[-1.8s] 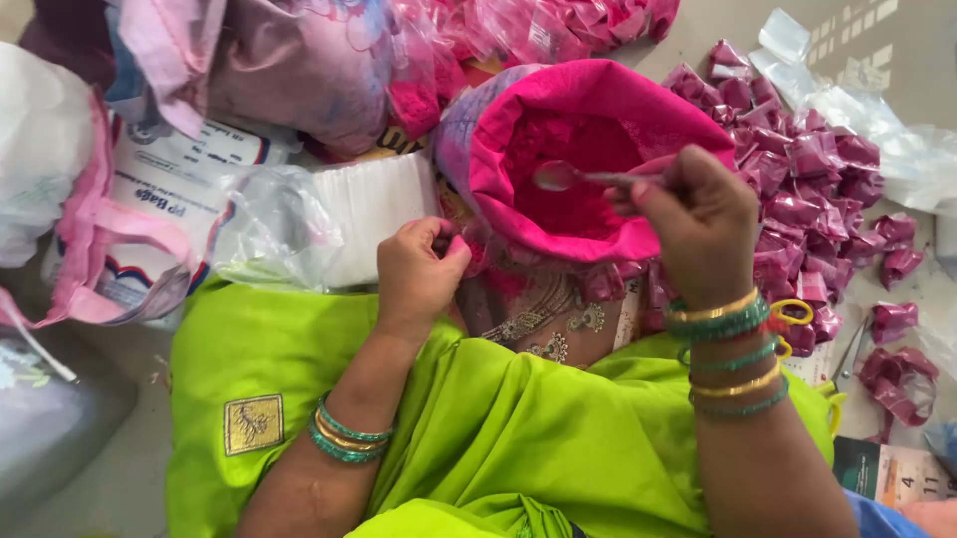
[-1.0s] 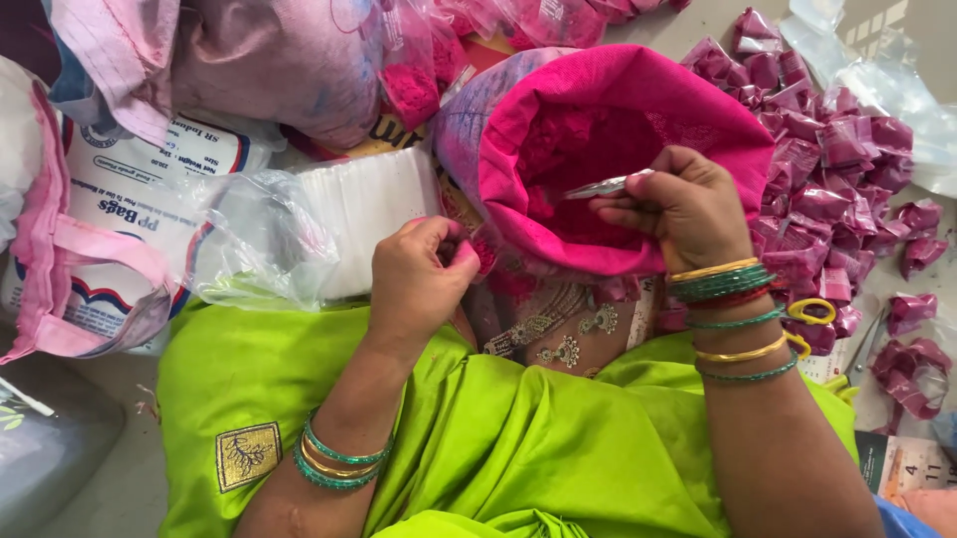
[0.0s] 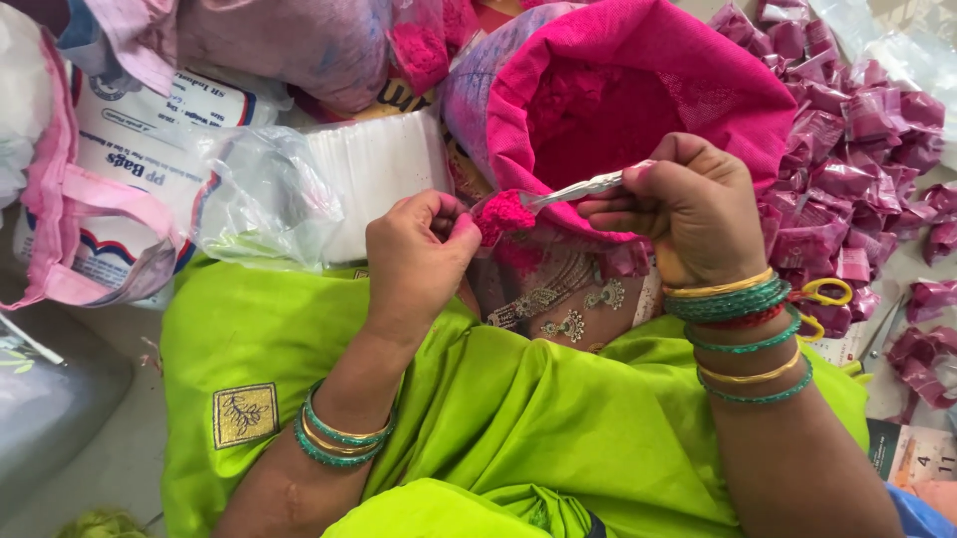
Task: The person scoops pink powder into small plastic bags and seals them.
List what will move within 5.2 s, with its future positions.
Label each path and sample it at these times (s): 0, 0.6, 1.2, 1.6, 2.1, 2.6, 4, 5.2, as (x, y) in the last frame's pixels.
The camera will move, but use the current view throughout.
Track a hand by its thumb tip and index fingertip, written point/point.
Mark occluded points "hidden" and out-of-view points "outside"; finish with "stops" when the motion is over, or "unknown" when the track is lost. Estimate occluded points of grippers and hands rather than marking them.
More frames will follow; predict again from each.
metal spoon: (565, 194) (505, 257) (556, 193) (582, 161) (610, 134) (557, 189) hidden hidden
small clear plastic bag with pink powder: (487, 227) (491, 237) (485, 234) (476, 228) (473, 226) (480, 226) (474, 231) (543, 237)
left hand: (467, 217)/(461, 214) (469, 229)/(461, 226) (467, 231)/(462, 227) (456, 221)/(455, 222) (455, 217)/(454, 218) (458, 217)/(460, 219) (455, 217)/(454, 214) (545, 312)/(550, 241)
right hand: (642, 168)/(649, 176) (529, 295)/(532, 283) (610, 143)/(621, 133) (602, 139)/(614, 140) (682, 124)/(693, 132) (635, 168)/(641, 176) (641, 171)/(651, 169) (599, 240)/(592, 237)

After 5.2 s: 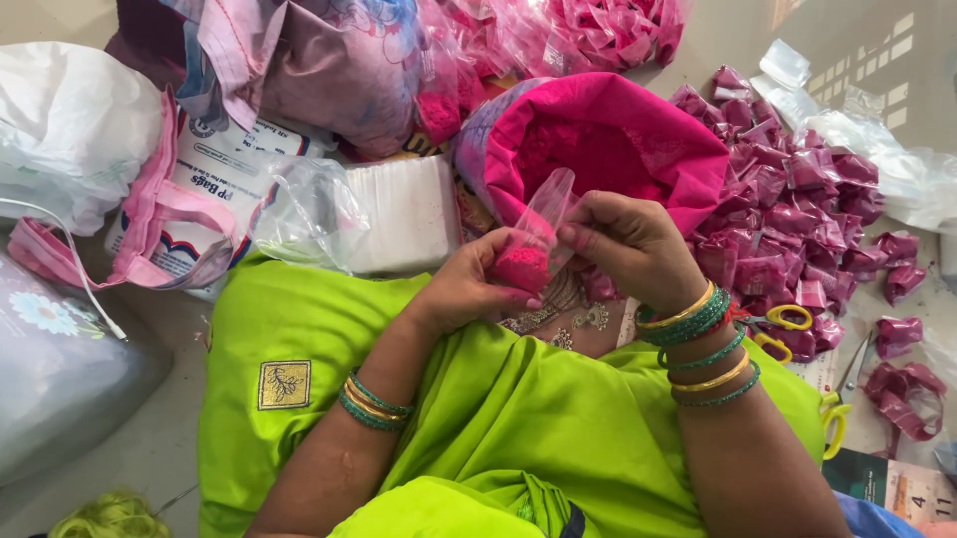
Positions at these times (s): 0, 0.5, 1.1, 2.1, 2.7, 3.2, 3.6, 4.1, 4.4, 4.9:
metal spoon: hidden hidden hidden (583, 199) (610, 164) (530, 188) (593, 178) (571, 195) (604, 172) (539, 185)
small clear plastic bag with pink powder: (531, 244) (515, 252) (480, 203) (475, 203) (489, 210) (486, 212) (451, 186) (467, 197) (488, 209) (495, 215)
left hand: (534, 309)/(540, 255) (518, 299)/(529, 247) (492, 243)/(486, 191) (487, 246)/(478, 199) (494, 256)/(489, 202) (486, 258)/(491, 213) (392, 191)/(473, 185) (477, 244)/(478, 201) (493, 262)/(492, 210) (499, 269)/(505, 209)
right hand: (570, 238)/(566, 238) (596, 243)/(585, 231) (564, 242)/(559, 232) (615, 183)/(631, 190) (688, 152)/(701, 152) (560, 223)/(568, 217) (641, 161)/(655, 176) (616, 181)/(632, 186) (672, 165)/(683, 163) (574, 195)/(577, 197)

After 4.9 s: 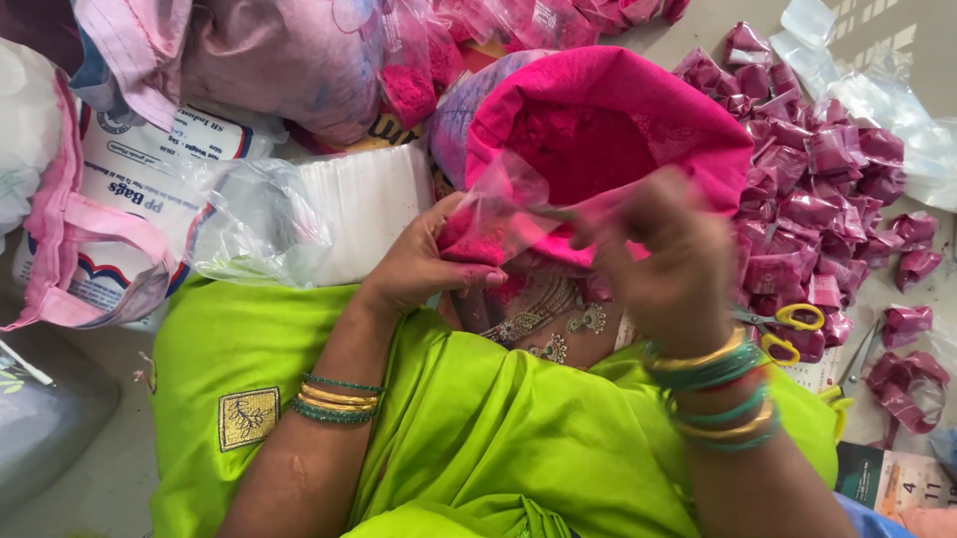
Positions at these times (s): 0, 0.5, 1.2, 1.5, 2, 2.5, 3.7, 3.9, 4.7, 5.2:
metal spoon: (553, 214) (624, 148) hidden hidden hidden hidden (564, 234) stops
small clear plastic bag with pink powder: (490, 217) (465, 207) (443, 204) (458, 234) (495, 297) (505, 292) outside stops
left hand: (496, 283)/(502, 209) (476, 278)/(492, 213) (357, 210)/(464, 168) (384, 219)/(463, 184) (467, 295)/(495, 238) (498, 314)/(508, 268) (390, 202)/(434, 171) (400, 202)/(443, 173) (286, 205)/(280, 203) (299, 207)/(274, 204)
right hand: (592, 215)/(598, 220) (760, 152)/(783, 180) (572, 220)/(569, 185) (490, 321)/(492, 210) (539, 298)/(536, 289) (552, 336)/(540, 254) outside outside (683, 224)/(667, 218) (707, 199)/(692, 190)

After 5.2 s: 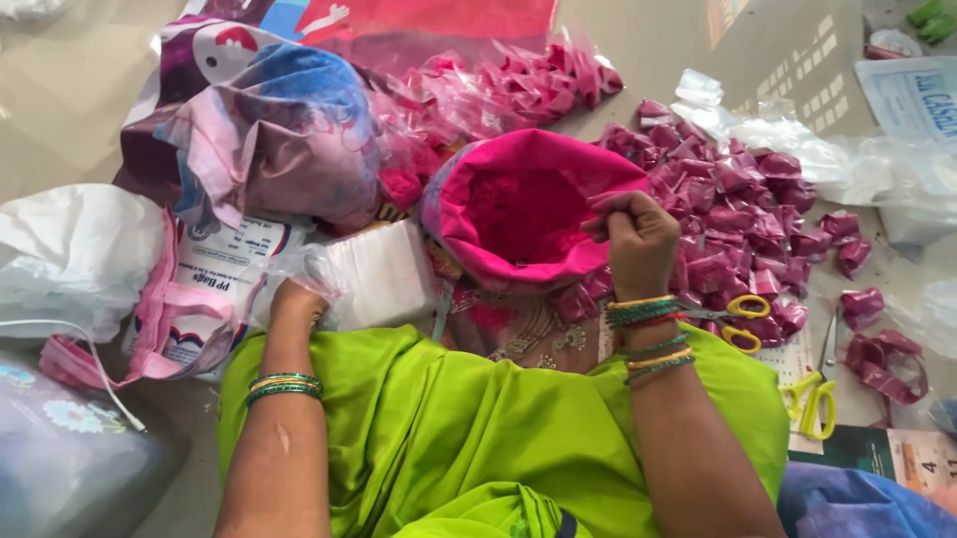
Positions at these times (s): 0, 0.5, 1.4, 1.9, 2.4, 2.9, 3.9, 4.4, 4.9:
small clear plastic bag: hidden hidden (417, 282) (502, 254) (481, 265) (470, 306) (492, 308) (480, 285) (476, 289)
left hand: (341, 288)/(322, 289) (340, 295)/(317, 296) (410, 260)/(416, 275) (471, 287)/(481, 282) (463, 280)/(466, 285) (462, 282)/(467, 300) (498, 339)/(501, 255) (493, 312)/(493, 256) (494, 314)/(484, 244)
right hand: (615, 209)/(599, 203) (597, 212)/(580, 208) (567, 210)/(554, 201) (531, 223)/(536, 226) (524, 237)/(523, 185) (490, 302)/(473, 293) (515, 332)/(516, 332) (529, 289)/(513, 281) (494, 327)/(480, 301)

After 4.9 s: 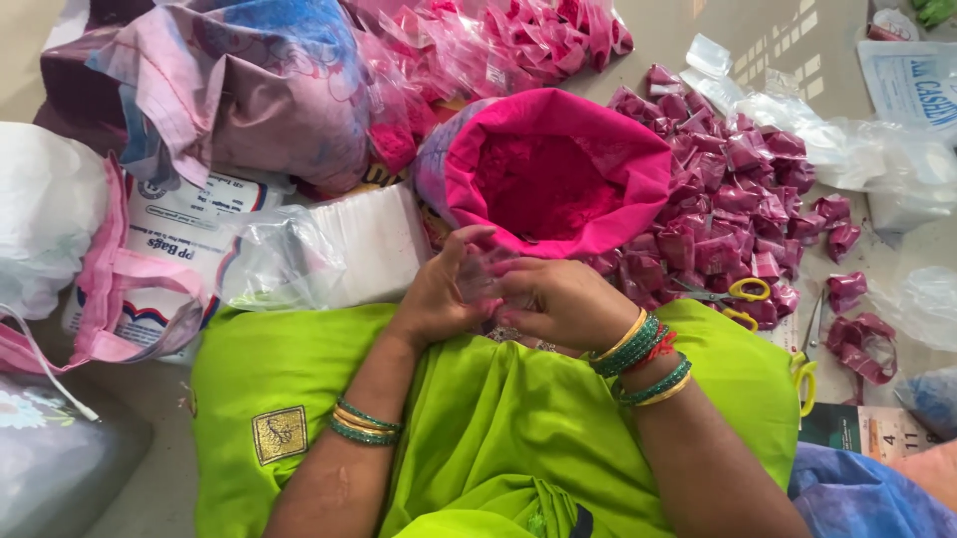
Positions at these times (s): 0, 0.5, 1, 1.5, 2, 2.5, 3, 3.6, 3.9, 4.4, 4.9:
metal spoon: hidden hidden hidden hidden (561, 176) hidden hidden (533, 201) (549, 187) (538, 214) (504, 254)
small clear plastic bag: (483, 279) (484, 271) (483, 266) (483, 266) (475, 260) (474, 260) (466, 259) (468, 257) (472, 259) (470, 263) (464, 261)
left hand: (497, 304)/(489, 228) (491, 301)/(481, 228) (487, 301)/(481, 223) (486, 300)/(478, 223) (485, 293)/(470, 219) (487, 292)/(467, 218) (487, 287)/(461, 214) (486, 287)/(462, 216) (484, 291)/(463, 219) stops
right hand: (508, 324)/(492, 295) (571, 212)/(567, 201) (522, 239)/(528, 224) (544, 212)/(548, 203) (566, 179)/(590, 183) (554, 203)/(566, 204) (555, 202)/(572, 200) (567, 187)/(586, 187) (594, 177)/(614, 179) (589, 192)/(607, 195) (529, 260)/(542, 258)

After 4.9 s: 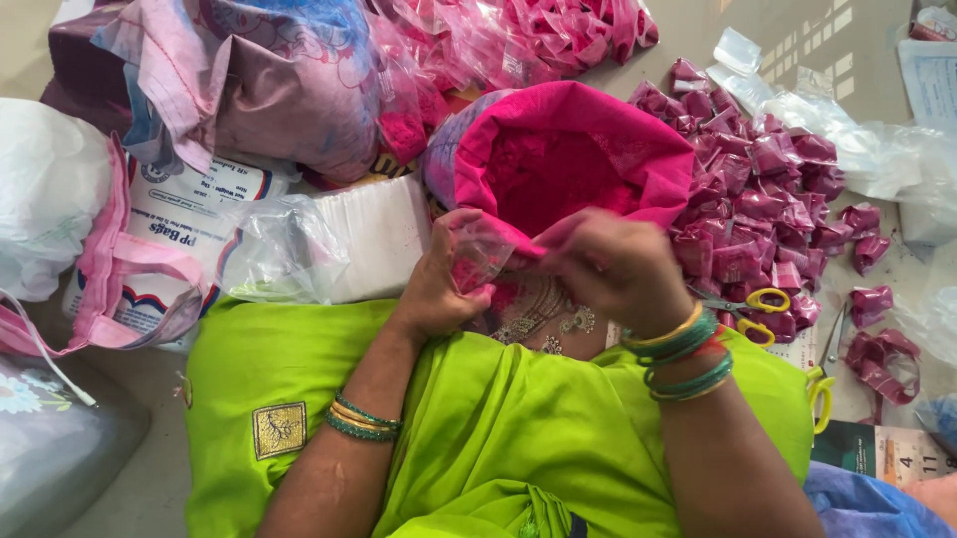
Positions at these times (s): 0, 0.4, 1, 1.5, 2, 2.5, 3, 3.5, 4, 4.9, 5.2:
metal spoon: (523, 254) (536, 228) (548, 203) (567, 185) (521, 233) (567, 185) (556, 192) (548, 197) (564, 187) hidden hidden
right hand: (550, 263)/(564, 262) (564, 203)/(575, 196) (579, 193)/(595, 195) (623, 174)/(640, 176) (547, 230)/(567, 234) (611, 186)/(623, 191) (552, 218)/(566, 218) (589, 186)/(603, 186) (627, 175)/(641, 177) (585, 197)/(599, 202) (551, 222)/(558, 207)

